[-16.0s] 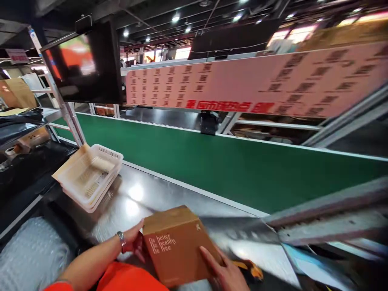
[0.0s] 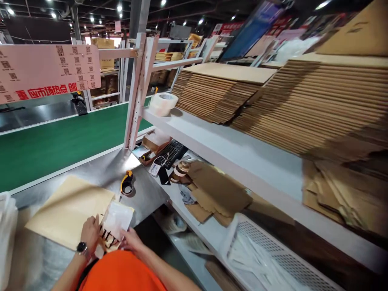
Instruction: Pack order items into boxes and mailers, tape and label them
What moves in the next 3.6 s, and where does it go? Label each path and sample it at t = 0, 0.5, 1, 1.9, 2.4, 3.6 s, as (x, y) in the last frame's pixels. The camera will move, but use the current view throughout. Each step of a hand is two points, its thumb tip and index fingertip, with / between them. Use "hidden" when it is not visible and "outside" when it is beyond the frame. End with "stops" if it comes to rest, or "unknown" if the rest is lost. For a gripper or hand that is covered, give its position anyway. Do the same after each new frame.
small white product packet: (116, 223) (107, 223) hidden hidden hidden hidden
white adhesive backing strip: hidden hidden (109, 223) (103, 201) stops
left hand: (95, 226)/(99, 217) (95, 226)/(98, 217) (90, 217)/(92, 207) (99, 210)/(91, 196) (101, 221)/(92, 199) (102, 226)/(93, 199)
right hand: (119, 228)/(122, 233) (105, 215)/(104, 216) unknown

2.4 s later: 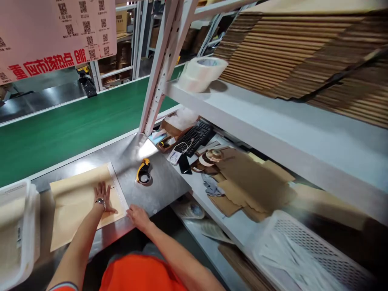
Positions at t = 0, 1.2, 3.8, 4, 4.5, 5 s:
right hand: (129, 215)/(129, 217) (130, 217)/(130, 218) (286, 246)/(277, 238) (186, 214)/(176, 208) (127, 197)/(120, 191) (113, 184)/(108, 179)

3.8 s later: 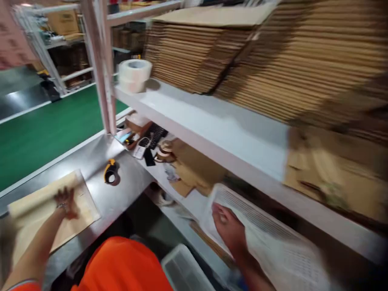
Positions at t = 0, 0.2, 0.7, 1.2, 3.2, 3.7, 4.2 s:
tan padded mailer: hidden (43, 221) (44, 219) (46, 217) (68, 197) (56, 209) (43, 221)
right hand: (210, 209)/(206, 204) (143, 203)/(137, 200) (96, 201)/(89, 196) (81, 191)/(76, 187) unknown

